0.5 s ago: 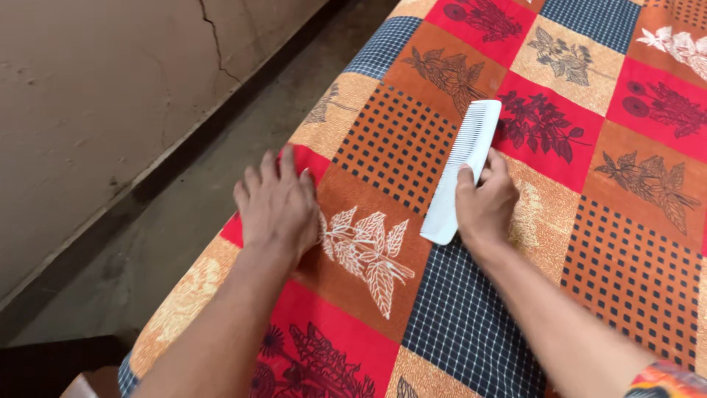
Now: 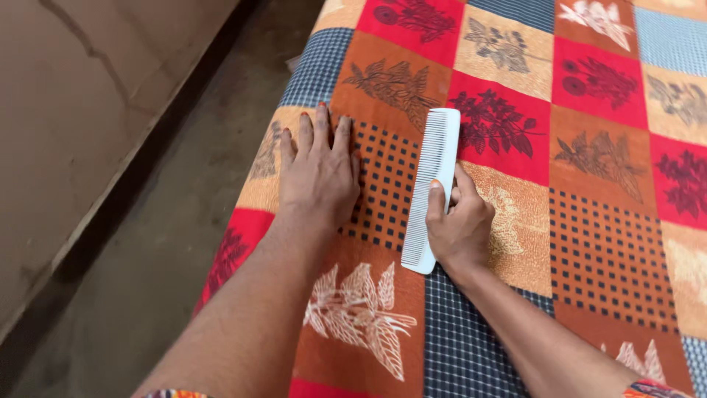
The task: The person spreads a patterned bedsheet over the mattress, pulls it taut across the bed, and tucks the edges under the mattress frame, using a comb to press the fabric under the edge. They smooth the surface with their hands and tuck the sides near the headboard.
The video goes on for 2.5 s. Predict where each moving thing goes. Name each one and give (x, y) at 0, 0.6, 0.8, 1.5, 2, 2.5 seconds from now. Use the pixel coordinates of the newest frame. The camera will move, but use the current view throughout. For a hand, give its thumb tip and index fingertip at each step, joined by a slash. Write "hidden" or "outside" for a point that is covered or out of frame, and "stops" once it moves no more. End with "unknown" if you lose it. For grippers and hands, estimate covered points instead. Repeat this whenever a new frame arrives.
white plastic comb: (432, 190) (425, 163) (422, 149) (425, 144) (423, 136) (422, 137)
left hand: (350, 152)/(337, 114) (351, 131)/(356, 96) stops
right hand: (434, 182)/(447, 157) (432, 149)/(445, 155) (432, 128)/(443, 136) stops

